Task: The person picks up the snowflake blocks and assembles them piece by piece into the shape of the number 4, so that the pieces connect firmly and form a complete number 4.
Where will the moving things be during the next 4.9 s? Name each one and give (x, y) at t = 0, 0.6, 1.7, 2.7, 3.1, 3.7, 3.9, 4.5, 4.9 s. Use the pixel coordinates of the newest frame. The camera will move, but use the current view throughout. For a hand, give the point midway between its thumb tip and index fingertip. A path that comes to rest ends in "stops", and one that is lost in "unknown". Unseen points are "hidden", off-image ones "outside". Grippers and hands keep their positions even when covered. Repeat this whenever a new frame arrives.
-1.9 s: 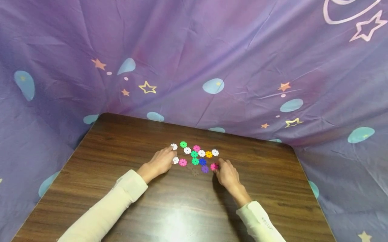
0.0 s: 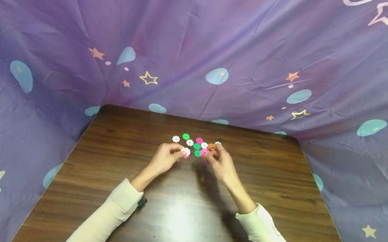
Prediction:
pink snowflake block: (204, 153) (202, 152) (199, 152) (197, 151) (196, 150) (194, 150) stops
right hand: (211, 152) (210, 150) (207, 149) (204, 149) (202, 148) (211, 144) (214, 146) (217, 150) (215, 155)

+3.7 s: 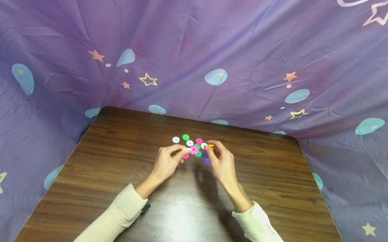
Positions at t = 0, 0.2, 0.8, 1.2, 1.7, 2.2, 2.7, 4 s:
purple snowflake block: (207, 161) (207, 161) (207, 161) (207, 161) (206, 161) (206, 164) (205, 162) (203, 152)
right hand: (210, 144) (213, 146) (216, 150) (215, 155) (213, 159) (214, 162) (214, 156) (209, 150)

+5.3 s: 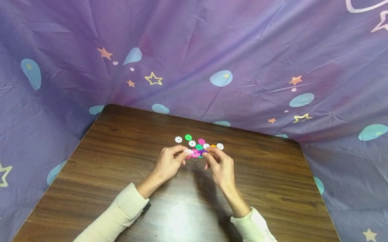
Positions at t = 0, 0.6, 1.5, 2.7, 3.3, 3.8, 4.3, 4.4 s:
pink snowflake block: (195, 153) (193, 153) (192, 153) (192, 154) (191, 154) (190, 153) stops
purple snowflake block: (201, 153) (199, 151) (198, 152) (200, 152) (199, 156) (197, 154) (193, 151) (193, 151)
brown snowflake block: (199, 165) (199, 165) (199, 165) (199, 165) (202, 166) (204, 162) (205, 155) (205, 153)
right hand: (208, 152) (205, 151) (211, 152) (204, 161) (208, 165) (210, 160) (210, 155) (211, 154)

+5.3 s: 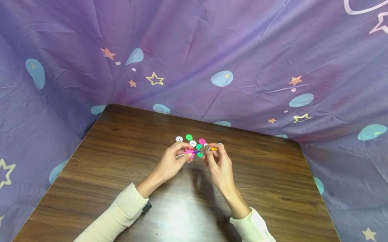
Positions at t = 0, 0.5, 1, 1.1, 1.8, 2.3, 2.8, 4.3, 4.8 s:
brown snowflake block: (204, 150) (203, 150) (202, 150) (201, 150) (198, 149) (197, 151) stops
right hand: (212, 148) (210, 148) (209, 147) (208, 147) (211, 151) (209, 155) (209, 155) (213, 158) (212, 156)

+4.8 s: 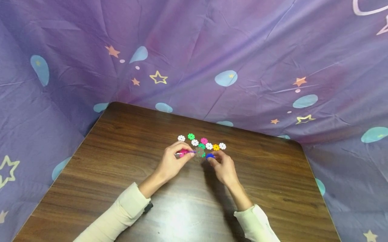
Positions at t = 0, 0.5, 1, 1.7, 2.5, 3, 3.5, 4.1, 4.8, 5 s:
blue snowflake block: (210, 156) (211, 153) (208, 152) (206, 150) (203, 150) (200, 149) (201, 149) (201, 152) (198, 150) (198, 151)
right hand: (214, 156) (215, 152) (213, 151) (212, 149) (210, 148) (211, 148) (210, 154) (208, 157) (202, 156) (201, 156)

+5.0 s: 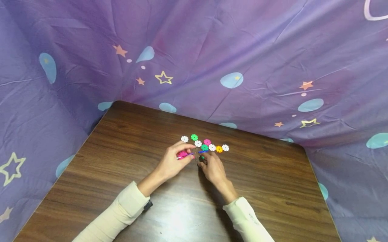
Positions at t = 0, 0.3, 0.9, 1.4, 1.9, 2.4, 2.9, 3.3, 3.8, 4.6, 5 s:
brown snowflake block: (201, 161) (201, 161) (202, 166) (210, 160) (213, 155) (212, 154) (211, 154) (209, 152) (209, 153) (210, 157) (210, 156)
right hand: (205, 157) (204, 158) (209, 163) (215, 157) (219, 152) (218, 151) (216, 151) (214, 149) (216, 157) (212, 159) (210, 157)

